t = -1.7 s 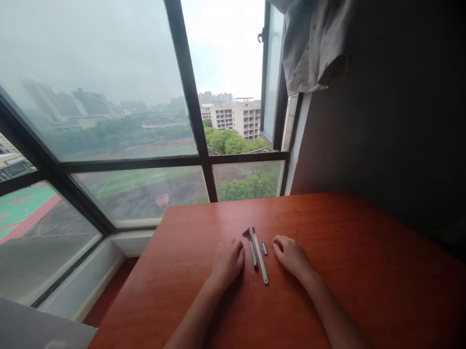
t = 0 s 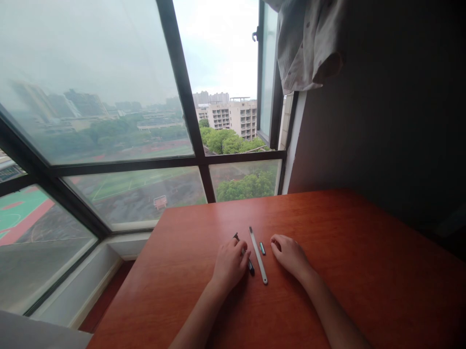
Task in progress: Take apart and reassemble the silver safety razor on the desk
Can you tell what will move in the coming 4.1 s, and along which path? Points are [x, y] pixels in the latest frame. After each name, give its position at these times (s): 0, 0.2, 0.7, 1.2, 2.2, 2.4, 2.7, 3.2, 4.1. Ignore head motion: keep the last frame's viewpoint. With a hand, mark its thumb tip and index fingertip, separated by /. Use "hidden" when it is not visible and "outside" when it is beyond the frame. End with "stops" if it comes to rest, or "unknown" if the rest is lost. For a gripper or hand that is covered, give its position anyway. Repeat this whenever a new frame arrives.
silver razor handle: [245, 256] [245, 257] [238, 243] [236, 241] [248, 250] [249, 251] [250, 251] [251, 250] [243, 239]
razor blade cartridge: [236, 236] [236, 236] [237, 238] [238, 226] [260, 242] [260, 245] [261, 245] [261, 246] [286, 241]
left hand: [247, 251]/[247, 253] [248, 253]/[246, 254] [247, 258]/[245, 254] [238, 244]/[241, 241] [250, 241]/[253, 257] [250, 242]/[250, 262] [251, 243]/[248, 264] [252, 243]/[246, 263] [244, 239]/[247, 249]
right hand: [274, 244]/[272, 246] [274, 244]/[272, 246] [274, 244]/[272, 246] [274, 244]/[272, 247] [263, 249]/[258, 236] [262, 255]/[257, 239] [262, 256]/[257, 239] [261, 255]/[257, 241] [289, 248]/[282, 237]

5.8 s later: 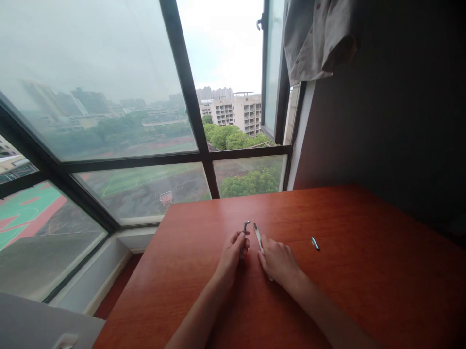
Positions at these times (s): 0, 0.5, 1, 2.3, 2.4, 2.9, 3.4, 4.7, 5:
gray toothbrush: [263, 249] [267, 232] [270, 230] stops
right hand: [261, 251]/[262, 248] [270, 239]/[263, 231] [272, 233]/[265, 228] [276, 233]/[270, 232] stops

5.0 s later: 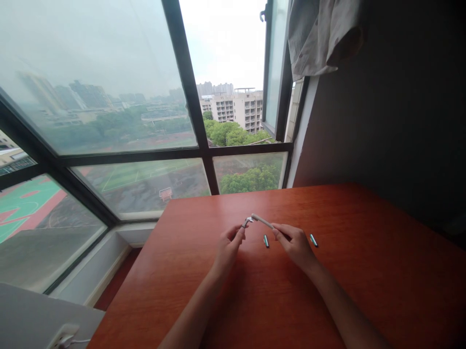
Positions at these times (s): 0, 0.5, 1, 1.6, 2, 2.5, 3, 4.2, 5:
silver razor handle: [245, 226] [244, 225] [246, 231] [248, 231] [247, 231] [247, 232] [247, 231] [249, 235] [249, 235]
left hand: [246, 229]/[249, 227] [246, 229]/[249, 224] [248, 230]/[252, 225] [252, 231]/[254, 226] [250, 230]/[253, 225] [251, 232]/[254, 225] stops

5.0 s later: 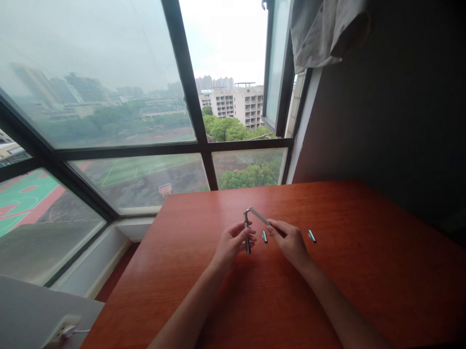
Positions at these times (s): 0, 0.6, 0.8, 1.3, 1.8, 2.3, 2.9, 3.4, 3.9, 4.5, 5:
silver razor handle: [247, 231] [247, 231] [247, 231] [247, 231] [246, 231] [247, 230] [247, 229] [244, 226] [242, 226] [241, 220] [240, 220]
left hand: [252, 229]/[252, 224] [251, 229]/[251, 224] [251, 230]/[251, 224] [252, 230]/[251, 225] [252, 230]/[251, 225] [251, 230]/[252, 224] [250, 229]/[253, 224] [247, 226]/[251, 221] [245, 224]/[250, 219] [242, 224]/[246, 217] [241, 223]/[245, 218]

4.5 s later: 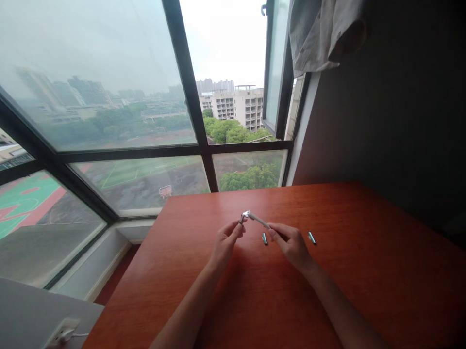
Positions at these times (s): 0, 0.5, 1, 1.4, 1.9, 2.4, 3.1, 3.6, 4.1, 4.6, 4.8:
left hand: [242, 226]/[247, 219] [242, 225]/[246, 220] [242, 226]/[246, 221] [243, 226]/[246, 221] [242, 226]/[246, 222] [241, 226]/[246, 221] [243, 227]/[246, 227] [242, 226]/[246, 225] [243, 226]/[246, 228] [242, 226]/[245, 226] [242, 226]/[245, 224]

